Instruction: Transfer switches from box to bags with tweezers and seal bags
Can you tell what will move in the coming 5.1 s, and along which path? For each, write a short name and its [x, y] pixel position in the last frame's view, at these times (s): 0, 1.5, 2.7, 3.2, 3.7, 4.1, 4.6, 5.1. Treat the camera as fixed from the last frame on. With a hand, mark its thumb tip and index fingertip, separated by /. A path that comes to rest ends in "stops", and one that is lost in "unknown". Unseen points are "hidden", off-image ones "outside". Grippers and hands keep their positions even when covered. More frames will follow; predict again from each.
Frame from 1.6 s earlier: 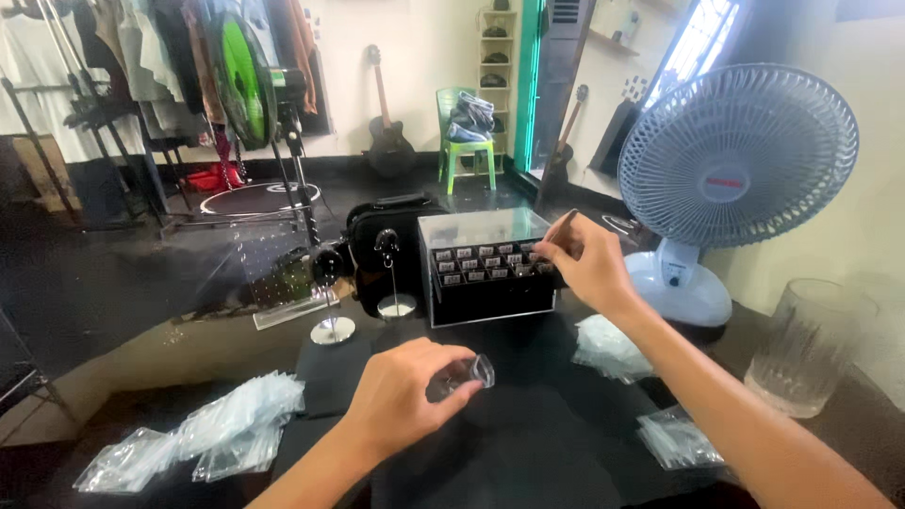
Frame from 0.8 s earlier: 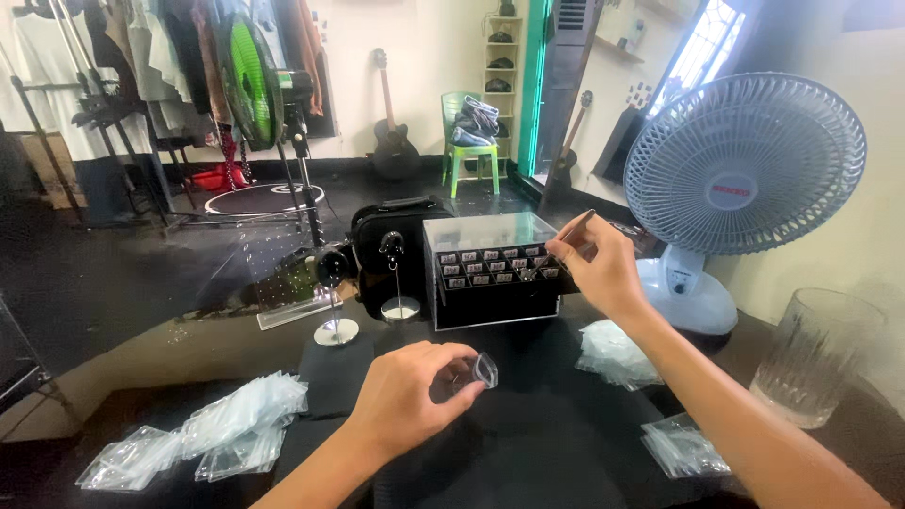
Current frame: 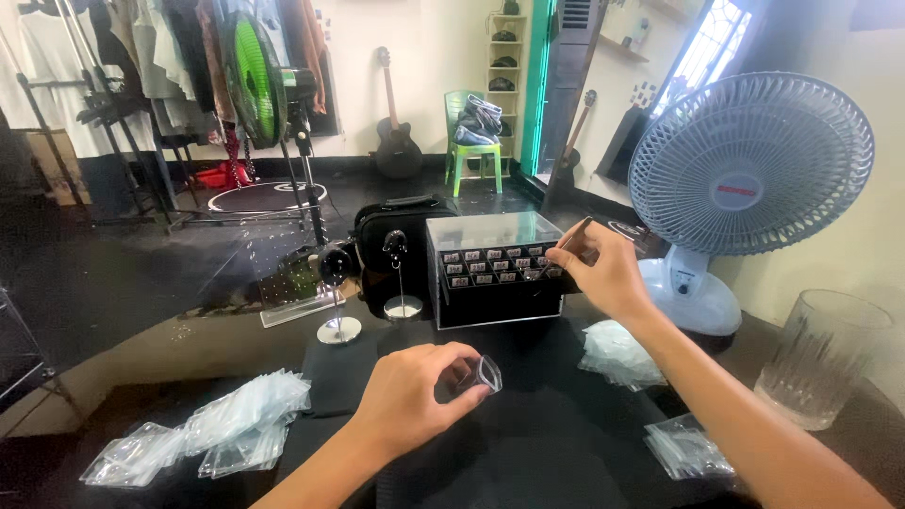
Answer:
metal tweezers: [564, 245] [550, 261] [518, 332] [524, 333] [534, 381] [541, 413] [555, 428] [555, 428]
small clear zip bag: [472, 378] [472, 373] [487, 401] [485, 391] [466, 375] [468, 389] [472, 399] [488, 407]
left hand: [484, 391]/[475, 368] [485, 384]/[465, 362] [494, 403]/[485, 378] [490, 399]/[478, 383] [480, 384]/[460, 380] [483, 384]/[464, 381] [486, 393]/[470, 385] [476, 383]/[478, 389]
right hand: [547, 253]/[559, 252] [539, 260]/[549, 260] [499, 338]/[506, 332] [492, 352]/[505, 343] [525, 391]/[506, 356] [535, 414]/[539, 412] [485, 380]/[477, 378] [488, 377]/[485, 378]

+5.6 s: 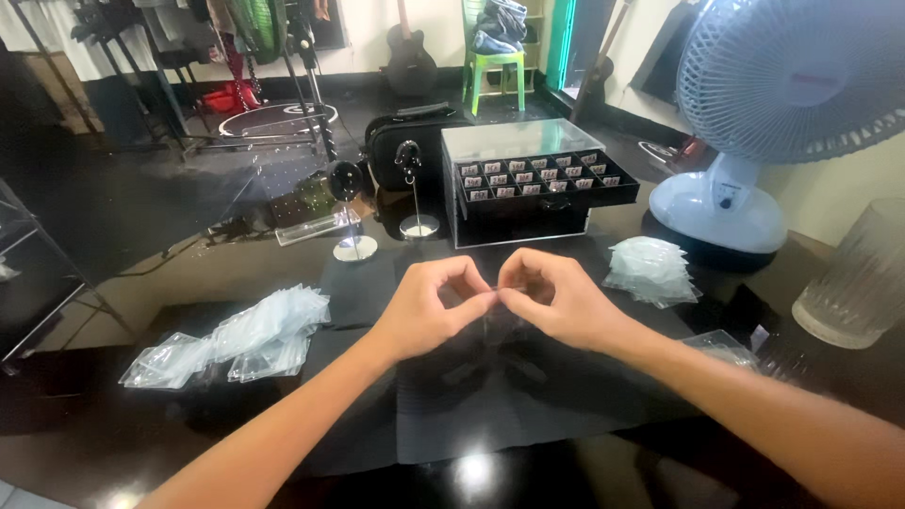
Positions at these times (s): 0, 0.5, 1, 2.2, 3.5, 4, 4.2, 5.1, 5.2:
small clear zip bag: hidden hidden hidden hidden [484, 317] [492, 319] [483, 337] [489, 310] [490, 311]
left hand: [490, 301]/[490, 298] [485, 293]/[486, 289] [489, 297]/[492, 294] [409, 283]/[379, 304] [503, 295]/[489, 280] [502, 315]/[488, 309] [499, 310]/[491, 307] [505, 337]/[507, 284] [505, 336]/[505, 284]
right hand: [504, 294]/[500, 290] [501, 290]/[497, 287] [506, 296]/[502, 295] [643, 241]/[668, 240] [506, 295]/[499, 299] [498, 308]/[497, 316] [498, 315]/[492, 314] [503, 317]/[502, 323] [503, 316]/[503, 324]

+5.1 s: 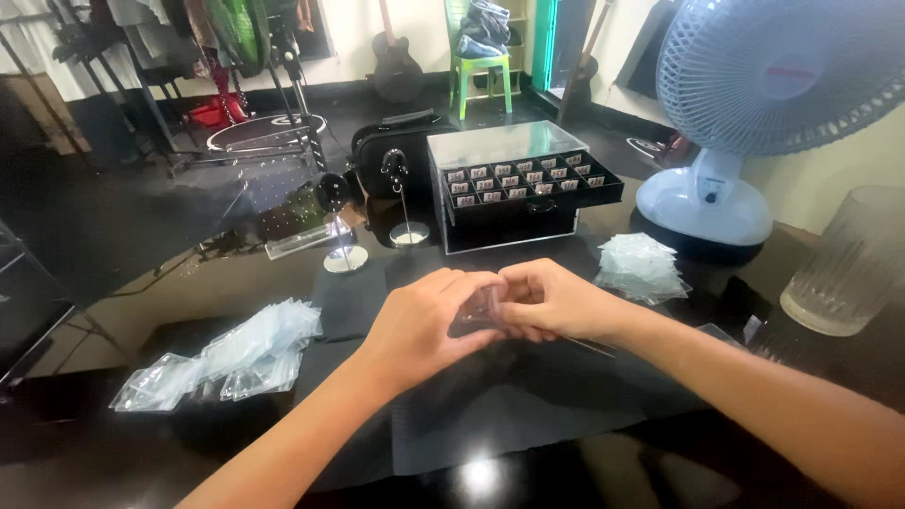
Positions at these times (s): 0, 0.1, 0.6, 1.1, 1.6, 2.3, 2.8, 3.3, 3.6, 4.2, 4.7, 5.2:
metal tweezers: [583, 344] [583, 344] [583, 344] [583, 344] [578, 332] [591, 128] [591, 128] [582, 140] [584, 138] [581, 144] [583, 142] [520, 224]
small clear zip bag: [478, 310] [479, 311] [485, 319] [486, 316] [454, 297] [459, 304] [462, 307] [465, 306] [467, 308] [467, 308] [467, 308] [465, 300]
left hand: [494, 336]/[494, 284] [494, 335]/[492, 283] [495, 343]/[503, 294] [501, 336]/[503, 296] [473, 307]/[471, 275] [481, 314]/[471, 289] [485, 321]/[477, 292] [488, 322]/[479, 294] [489, 323]/[480, 296] [488, 327]/[479, 298] [488, 326]/[479, 299] [494, 312]/[473, 298]
right hand: [492, 316]/[491, 322] [491, 315]/[493, 323] [495, 318]/[502, 326] [493, 315]/[498, 323] [544, 330]/[553, 328] [578, 144]/[581, 151] [579, 139]/[589, 147] [574, 147]/[583, 158] [575, 144]/[587, 154] [572, 146]/[586, 158] [582, 134]/[597, 148] [524, 214]/[533, 223]

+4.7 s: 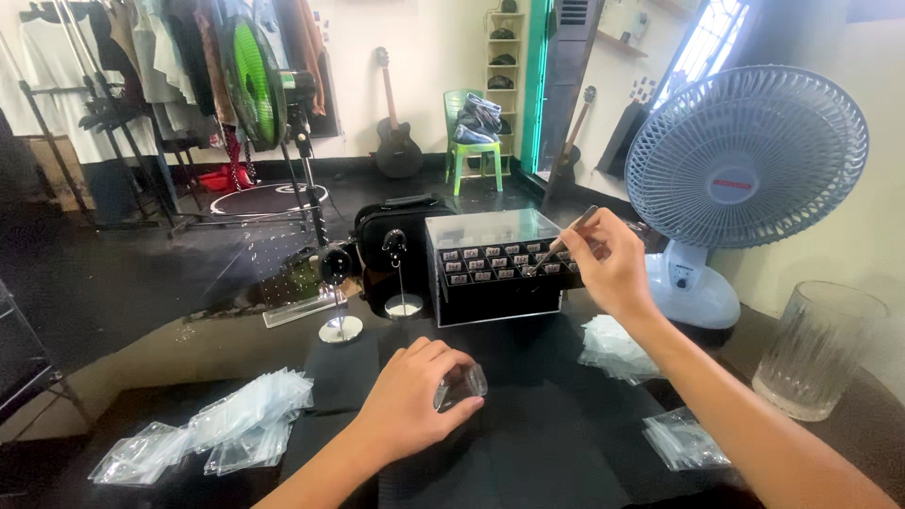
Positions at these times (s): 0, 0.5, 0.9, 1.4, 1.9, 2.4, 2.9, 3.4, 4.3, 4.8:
metal tweezers: [564, 240] [512, 309] [520, 307] [543, 420] stops
small clear zip bag: [461, 385] [459, 377] [463, 373] [461, 398] [490, 400] [491, 407] [481, 395] [478, 399] [471, 403] [474, 393]
left hand: [480, 403]/[472, 375] [487, 390]/[467, 375] [489, 396]/[456, 374] [484, 389]/[453, 396] [474, 374]/[473, 378] [476, 383]/[480, 385] [471, 379]/[468, 376] [469, 375]/[470, 377] [474, 379]/[468, 378] [467, 375]/[469, 373]
right hand: [564, 230]/[577, 243] [514, 298]/[522, 307] [516, 302]/[510, 306] [509, 383]/[512, 394] [491, 371]/[491, 377] [485, 382]/[484, 383] [488, 371]/[487, 373] stops

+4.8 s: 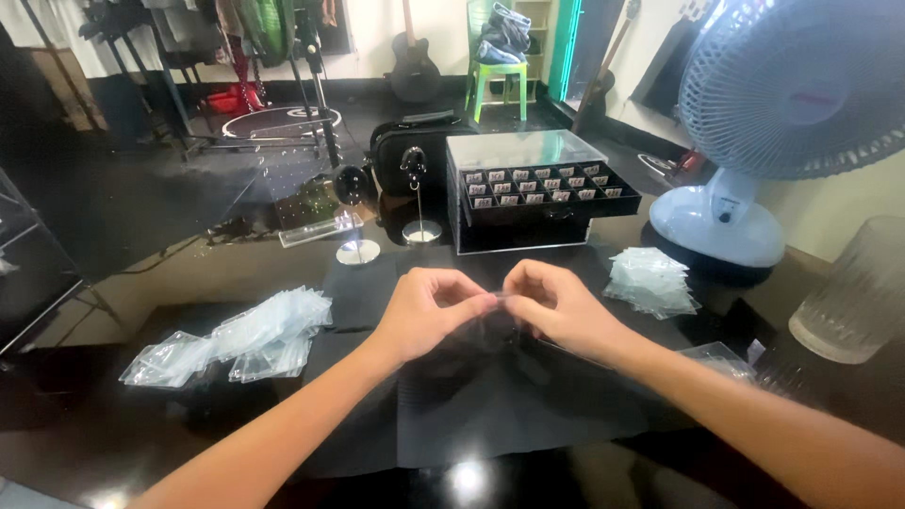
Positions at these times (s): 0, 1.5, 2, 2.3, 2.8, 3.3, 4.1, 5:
small clear zip bag: hidden hidden hidden [286, 311] [286, 283] [496, 332] [489, 344] [491, 322]
left hand: [489, 303]/[490, 302] [349, 267]/[340, 291] [256, 332]/[249, 318] [323, 307]/[320, 293] [315, 279]/[318, 273] [494, 285]/[492, 293] [496, 320]/[498, 320] [507, 342]/[509, 311]
right hand: [507, 304]/[503, 306] [605, 296]/[623, 303] [563, 316]/[579, 323] [537, 322]/[532, 326] [536, 322]/[530, 325] [513, 299]/[498, 310] [501, 326]/[504, 344] [504, 323]/[506, 331]

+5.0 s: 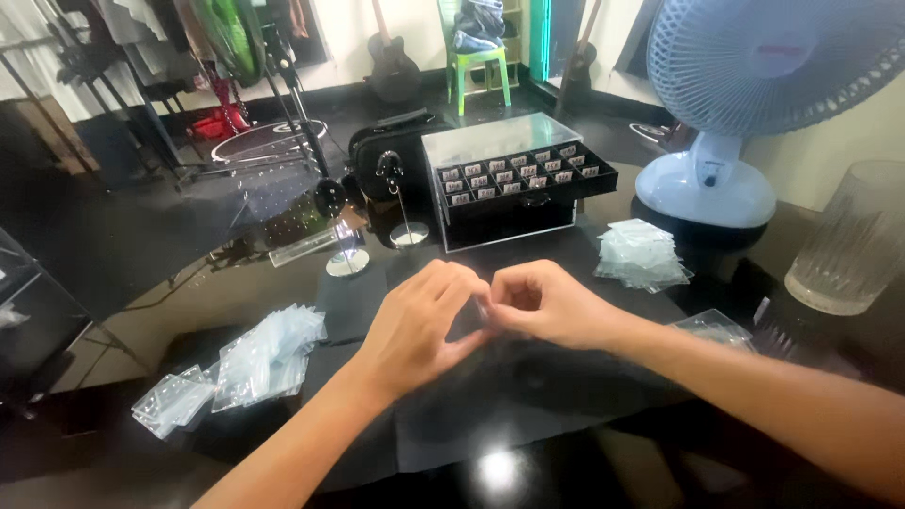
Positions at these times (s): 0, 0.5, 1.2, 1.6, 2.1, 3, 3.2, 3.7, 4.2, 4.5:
metal tweezers: hidden hidden [557, 200] [556, 96] [551, 131] [492, 240] [537, 240] [579, 339] stops
small clear zip bag: [472, 317] [477, 312] [458, 304] [457, 306] [457, 310] [471, 305] [476, 300] [457, 313] [493, 318] [493, 319]
left hand: [490, 335]/[486, 303] [494, 323]/[492, 288] [483, 320]/[466, 283] [480, 328]/[465, 286] [480, 334]/[467, 291] [493, 324]/[478, 292] [494, 323]/[474, 293] [495, 328]/[461, 313] [473, 293]/[474, 304] [472, 290]/[475, 302]
right hand: [486, 315]/[489, 323] [487, 310]/[515, 316] [558, 191]/[559, 201] [552, 94]/[550, 90] [556, 122]/[559, 122] [490, 242]/[496, 247] [526, 223]/[520, 233] [479, 296]/[474, 294] stops

